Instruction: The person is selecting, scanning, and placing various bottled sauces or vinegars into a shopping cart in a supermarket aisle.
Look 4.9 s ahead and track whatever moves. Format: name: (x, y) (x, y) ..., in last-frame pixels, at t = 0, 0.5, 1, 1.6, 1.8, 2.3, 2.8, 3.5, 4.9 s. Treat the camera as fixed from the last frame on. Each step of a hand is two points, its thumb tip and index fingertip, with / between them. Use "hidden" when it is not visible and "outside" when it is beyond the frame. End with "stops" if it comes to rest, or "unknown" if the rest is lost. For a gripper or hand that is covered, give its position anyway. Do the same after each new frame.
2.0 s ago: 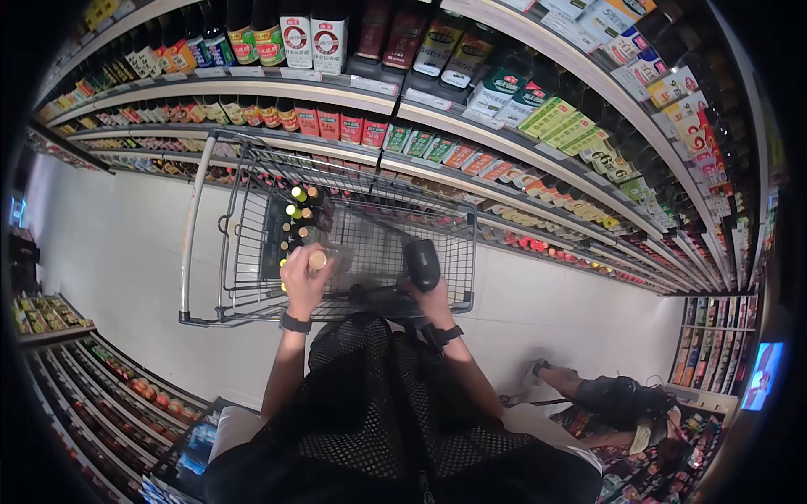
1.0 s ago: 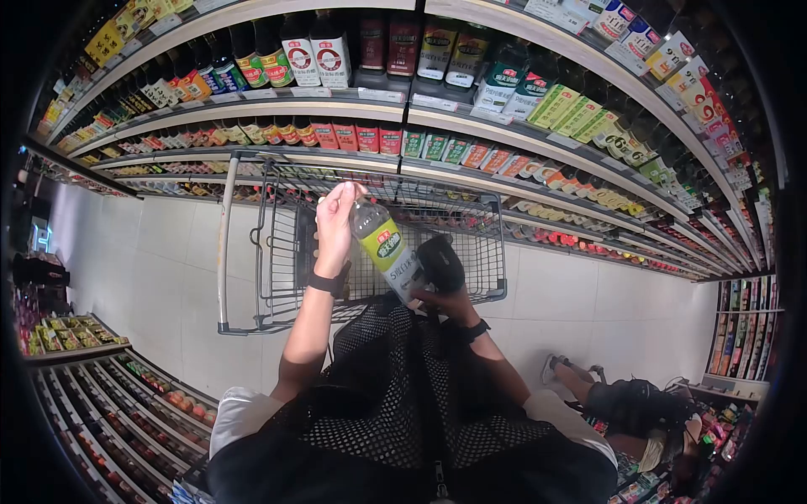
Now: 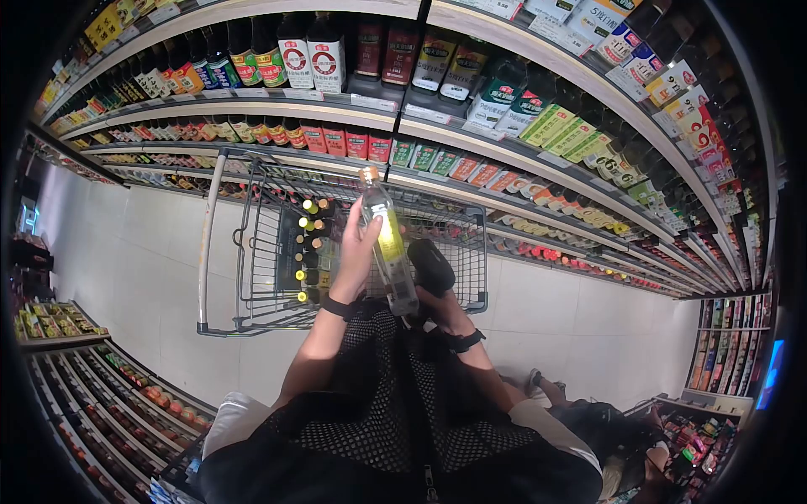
clear vinegar bottle with yellow-green label: (388, 242) (339, 228) (339, 233) (340, 233) (342, 233) (345, 232) (366, 243) (456, 104) (459, 79)
black handheld barcode scanner: (430, 267) (401, 305) (384, 321) (384, 321) (385, 320) (405, 279) (425, 254) (487, 260) (473, 260)
left hand: (375, 214)/(368, 192) (328, 202)/(334, 197) (332, 208)/(334, 200) (333, 211)/(327, 197) (334, 211)/(330, 198) (318, 209)/(334, 202) (324, 210)/(367, 201) (461, 123)/(464, 87) (465, 83)/(440, 65)
right hand: (415, 289)/(413, 271) (411, 338)/(394, 300) (401, 335)/(403, 311) (405, 337)/(406, 311) (408, 336)/(407, 309) (408, 296)/(413, 276) (402, 291)/(409, 258) (462, 272)/(465, 267) (452, 272)/(454, 270)

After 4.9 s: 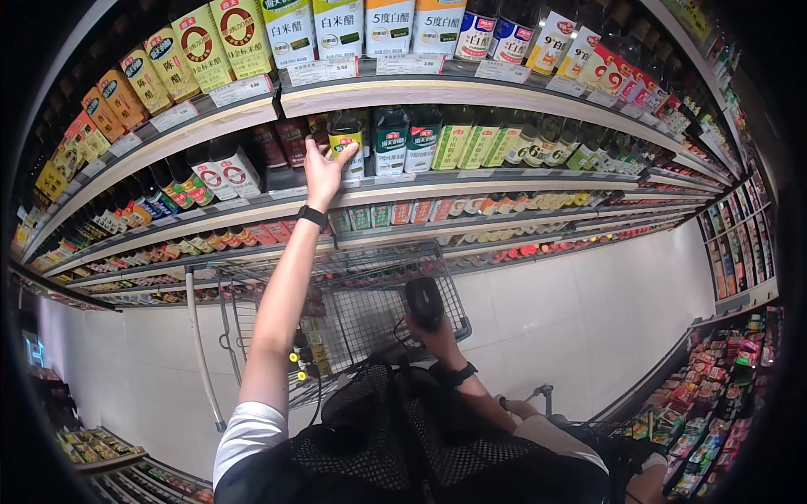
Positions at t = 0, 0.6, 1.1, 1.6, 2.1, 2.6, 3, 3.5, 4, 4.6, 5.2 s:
clear vinegar bottle with yellow-green label: hidden hidden hidden hidden hidden hidden (317, 350) (345, 320) (363, 313) (372, 282) (343, 298)
black handheld barcode scanner: (424, 302) (420, 305) (421, 307) (428, 305) (419, 300) (421, 306) (422, 303) (406, 291) (415, 309) (455, 298) (421, 322)
left hand: (354, 147)/(328, 138) (351, 159)/(341, 149) (345, 190)/(330, 170) (312, 346)/(306, 333) (309, 335)/(294, 318) (309, 328)/(298, 317) (316, 332)/(313, 329) (340, 325)/(336, 316) (329, 280)/(327, 280) (362, 290)/(352, 263) (323, 294)/(360, 282)
right hand: (407, 320)/(411, 317) (404, 322)/(406, 309) (409, 323)/(410, 309) (412, 320)/(410, 313) (404, 319)/(402, 312) (409, 322)/(408, 314) (409, 320)/(409, 312) (393, 311)/(400, 302) (397, 335)/(397, 303) (408, 335)/(416, 302) (383, 363)/(392, 314)

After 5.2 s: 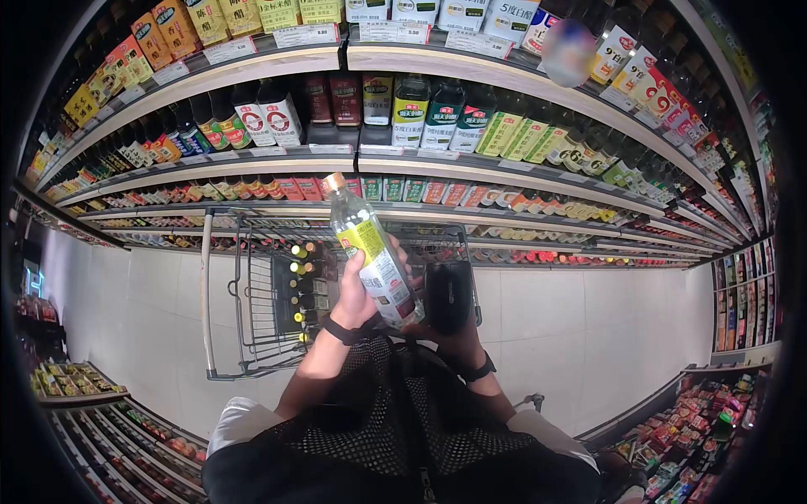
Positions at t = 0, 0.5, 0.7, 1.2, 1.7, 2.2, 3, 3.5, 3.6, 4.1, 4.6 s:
clear vinegar bottle with yellow-green label: (373, 257) (377, 252) (392, 245) (390, 247) (386, 252) (361, 252) (349, 253) (351, 252) (350, 252) (349, 253) (351, 260)
black handheld barcode scanner: (448, 295) (462, 282) (467, 273) (446, 280) (437, 284) (424, 317) (397, 348) (397, 335) (396, 333) (399, 330) (409, 287)
left hand: (355, 248)/(392, 245) (339, 234)/(390, 214) (371, 244)/(379, 214) (397, 257)/(370, 229) (372, 239)/(392, 233) (357, 239)/(362, 230) (347, 242)/(350, 233) (360, 247)/(345, 228) (360, 247)/(345, 228) (361, 249)/(346, 231) (324, 239)/(359, 239)
right hand: (403, 330)/(420, 282) (419, 313)/(427, 282) (427, 304)/(432, 277) (411, 316)/(423, 285) (407, 316)/(416, 286) (427, 348)/(424, 309) (416, 361)/(404, 330) (417, 356)/(405, 315) (416, 354)/(404, 313) (419, 350)/(407, 313) (402, 321)/(404, 288)

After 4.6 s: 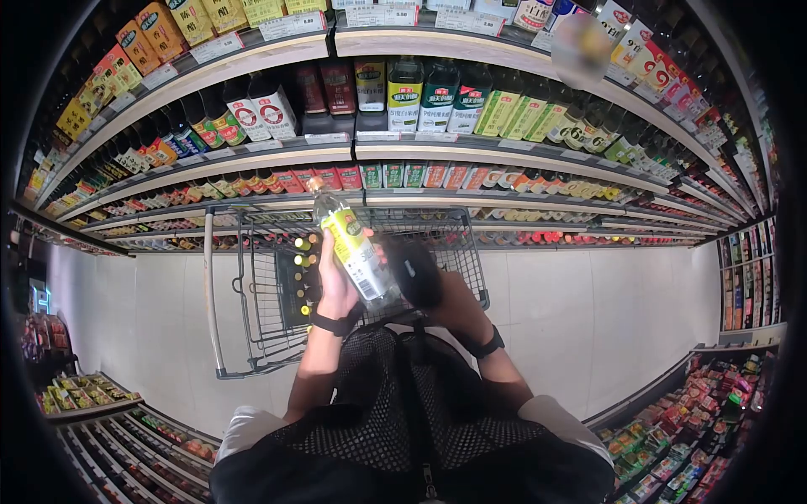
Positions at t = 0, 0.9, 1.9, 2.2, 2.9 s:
clear vinegar bottle with yellow-green label: (353, 248) (367, 184) (355, 97) (360, 95) (370, 95)
black handheld barcode scanner: (414, 272) (461, 251) (482, 270) (476, 272) (472, 274)
left hand: (325, 229)/(360, 226) (382, 205)/(367, 166) (366, 102)/(345, 86) (368, 93)/(342, 92) (374, 102)/(349, 83)
right hand: (408, 307)/(409, 274) (436, 275)/(442, 264) (457, 287)/(464, 272) (453, 289)/(460, 276) (450, 289)/(456, 278)

